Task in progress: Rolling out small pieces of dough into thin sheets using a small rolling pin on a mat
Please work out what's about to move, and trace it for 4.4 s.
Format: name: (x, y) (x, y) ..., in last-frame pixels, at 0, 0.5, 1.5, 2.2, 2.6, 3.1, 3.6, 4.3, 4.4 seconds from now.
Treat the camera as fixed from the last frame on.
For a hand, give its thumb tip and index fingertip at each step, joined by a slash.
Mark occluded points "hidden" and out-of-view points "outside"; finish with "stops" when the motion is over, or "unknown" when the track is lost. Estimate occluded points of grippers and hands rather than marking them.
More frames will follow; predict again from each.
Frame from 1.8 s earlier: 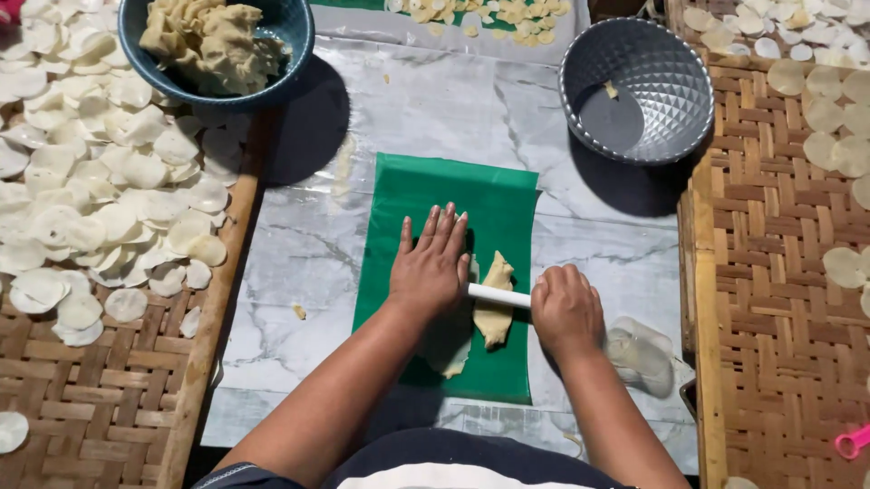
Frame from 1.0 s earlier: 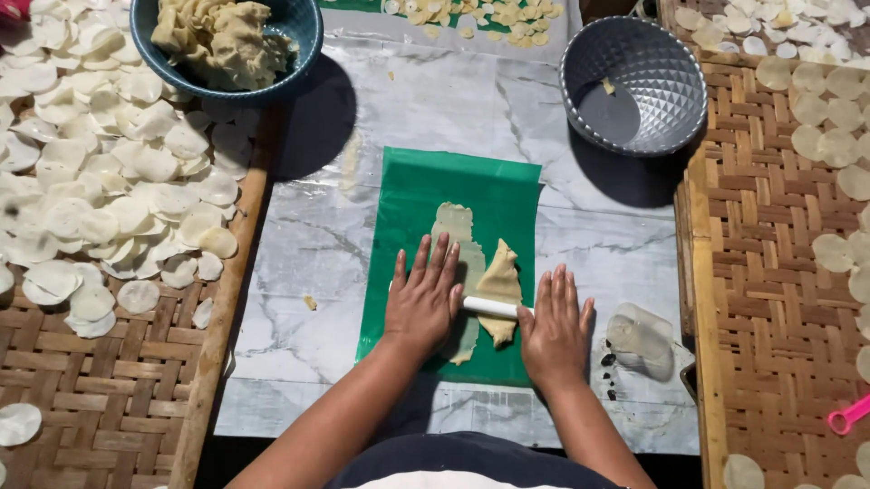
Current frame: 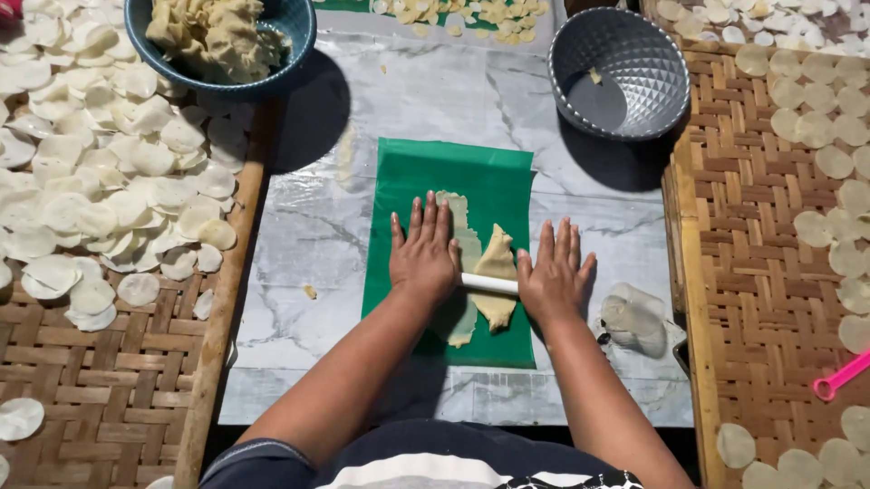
small white rolling pin: (487, 284) (478, 289) (474, 340) (481, 305) (476, 300) (473, 310) (483, 299) (475, 295) (472, 298)
left hand: (454, 242)/(444, 204) (452, 259)/(439, 225) (439, 311)/(437, 269) (450, 264)/(438, 225) (445, 257)/(431, 216) (446, 286)/(430, 245) (443, 265)/(432, 229) (443, 295)/(417, 248) (427, 332)/(388, 285)
right hand: (522, 254)/(547, 226) (514, 274)/(535, 257) (510, 329)/(531, 299) (526, 289)/(535, 281) (519, 276)/(542, 245) (509, 300)/(529, 264) (513, 310)/(538, 272) (506, 302)/(531, 266) (460, 309)/(477, 267)

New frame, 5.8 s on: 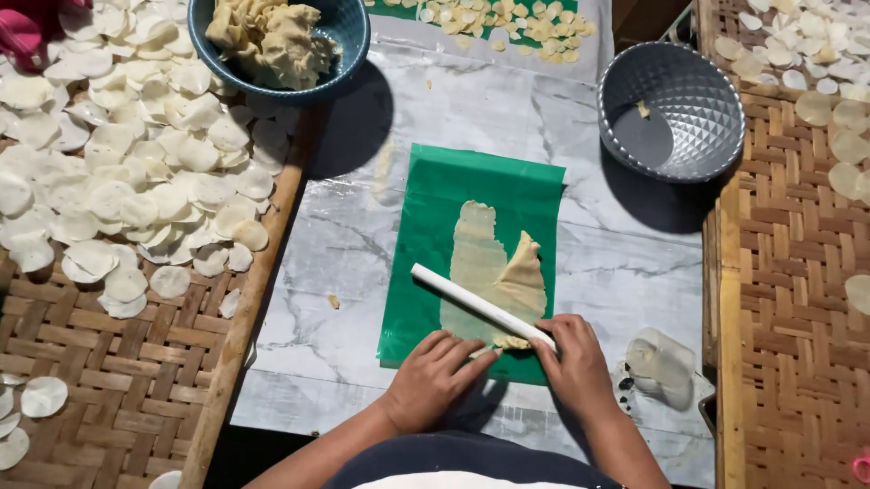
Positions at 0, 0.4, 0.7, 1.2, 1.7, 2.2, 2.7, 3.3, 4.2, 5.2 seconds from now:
small white rolling pin: (489, 311) (495, 342) (480, 353) (481, 344) (520, 261) (514, 238) (516, 245) (505, 240) (504, 205) (492, 233)
green plastic mat: (474, 262) (474, 262) (474, 262) (474, 262) (474, 262) (474, 262) (474, 262) (474, 262) (474, 262) (464, 235)
pale yellow dough sheet: (496, 283) (496, 283) (496, 283) (496, 283) (496, 283) (496, 283) (496, 283) (496, 283) (496, 283) (491, 254)
left hand: (479, 373)/(495, 348) (473, 313)/(472, 278) (458, 337)/(454, 305) (459, 335)/(452, 291) (489, 251)/(488, 225) (484, 203)/(485, 166) (491, 210)/(484, 168) (481, 180)/(465, 145) (482, 156)/(470, 128) (458, 223)/(452, 188)
right hand: (535, 342)/(538, 324) (541, 374)/(530, 346) (537, 385)/(524, 350) (517, 356)/(534, 323) (558, 284)/(563, 254) (545, 220)/(562, 199) (550, 227)/(564, 246) (540, 197)/(564, 169) (535, 170)/(563, 142) (518, 229)/(525, 195)

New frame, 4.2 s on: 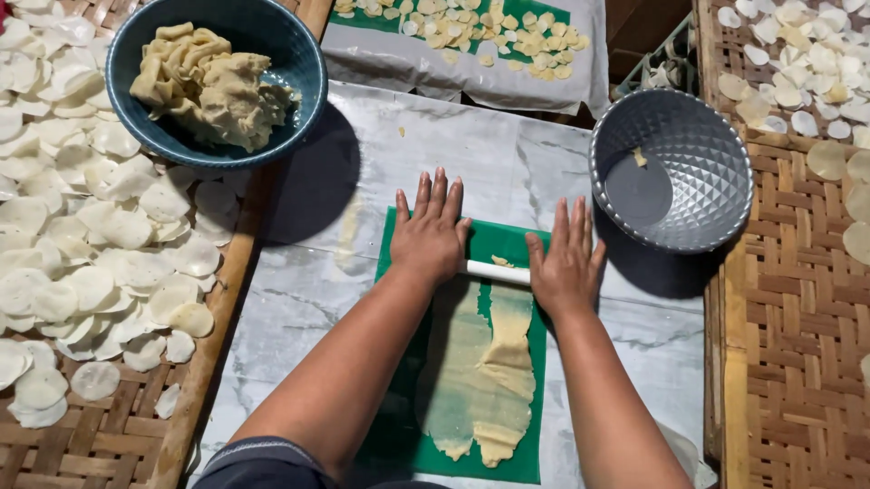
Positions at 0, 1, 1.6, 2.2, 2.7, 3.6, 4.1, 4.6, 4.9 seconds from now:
small white rolling pin: (495, 273) (481, 311) (480, 388) (483, 429) (478, 398) (475, 366) (511, 394) (511, 387) (489, 433)
green plastic mat: (458, 341) (448, 312) (445, 376) (451, 412) (447, 392) (453, 391) (457, 391) (452, 416) (449, 413)
pale yellow dough sheet: (481, 371) (479, 336) (475, 405) (475, 450) (474, 430) (478, 430) (483, 431) (474, 449) (477, 443)
left hand: (471, 218)/(457, 182) (442, 299)/(436, 256) (449, 377)/(445, 330) (458, 425)/(467, 390) (455, 377)/(458, 334) (455, 376)/(462, 362) (527, 350)/(534, 303) (515, 354)/(520, 316) (461, 395)/(465, 351)
right hand: (530, 236)/(562, 203) (509, 308)/(518, 266) (517, 407)/(526, 377) (528, 453)/(526, 436) (512, 379)/(537, 395) (511, 373)/(515, 347) (535, 430)/(557, 396) (532, 412)/(565, 428) (525, 426)/(545, 446)

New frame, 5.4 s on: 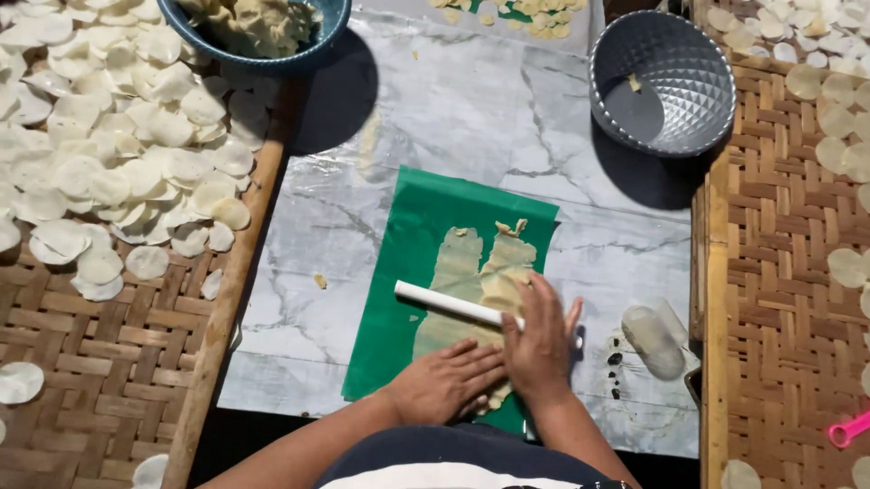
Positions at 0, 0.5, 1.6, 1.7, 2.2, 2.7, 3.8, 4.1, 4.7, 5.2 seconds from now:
small white rolling pin: (487, 315) (483, 280) (478, 302) (477, 294) (477, 311) (479, 310) (495, 301) (499, 303) (482, 291) (476, 300)
left hand: (486, 403)/(509, 365) (481, 402)/(505, 364) (439, 315)/(444, 276) (432, 297)/(442, 281) (451, 261)/(435, 226) (447, 268)/(436, 225) (436, 315)/(396, 265) (430, 299)/(403, 239) (445, 254)/(447, 216) (439, 273)/(434, 232)
right hand: (505, 311)/(517, 283) (470, 247)/(499, 202) (519, 317)/(518, 287) (522, 304)/(516, 280) (530, 279)/(539, 255) (520, 283)/(548, 253) (540, 349)/(540, 325) (537, 340)/(540, 323) (521, 293)/(546, 259) (511, 304)/(544, 271)

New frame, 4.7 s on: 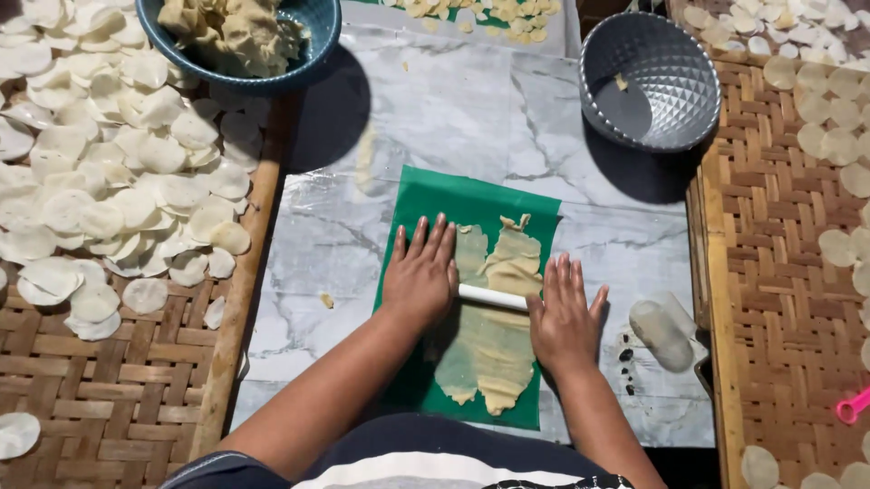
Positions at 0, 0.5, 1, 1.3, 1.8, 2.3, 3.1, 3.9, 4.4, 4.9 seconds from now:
small white rolling pin: (492, 297) (488, 306) (488, 303) (504, 267) (496, 272) (499, 296) (496, 317) (490, 373) (489, 386) (504, 255)
left hand: (453, 264)/(452, 226) (451, 283)/(441, 242) (453, 298)/(449, 253) (463, 243)/(468, 202) (465, 234)/(455, 193) (463, 259)/(450, 221) (472, 279)/(457, 230) (456, 355)/(452, 307) (441, 392)/(446, 369) (454, 254)/(460, 243)
right hand: (529, 297)/(551, 262) (522, 309)/(550, 273) (532, 328)/(532, 299) (536, 274)/(549, 240) (527, 257)/(554, 231) (553, 278)/(560, 260) (547, 297)/(558, 267) (535, 370)/(549, 335) (534, 406)/(539, 381) (567, 273)/(556, 251)

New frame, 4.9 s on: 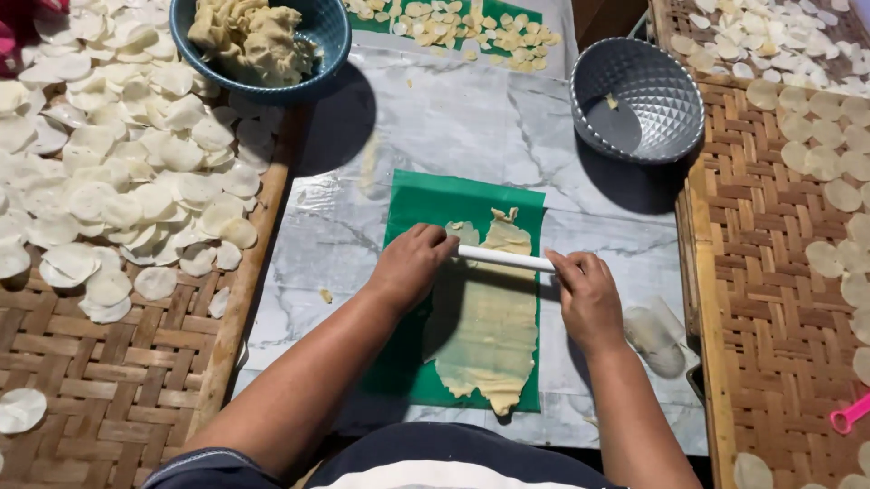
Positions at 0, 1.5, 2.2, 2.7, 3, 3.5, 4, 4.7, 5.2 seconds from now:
small white rolling pin: (495, 257) (492, 251) (492, 226) (490, 205) (490, 217) (487, 264) (492, 243) (487, 228) (493, 210)
left hand: (447, 255)/(453, 244) (464, 225)/(461, 192) (469, 199)/(464, 171) (472, 179)/(473, 157) (456, 211)/(456, 199) (460, 254)/(456, 218) (472, 189)/(466, 153) (466, 167)/(455, 136) (466, 201)/(464, 168)
right hand: (557, 276)/(546, 254) (523, 241)/(545, 219) (522, 224)/(547, 201) (526, 205)/(540, 210) (531, 238)/(538, 224) (522, 263)/(537, 232) (522, 204)/(537, 182) (515, 188)/(532, 163) (527, 218)/(544, 191)

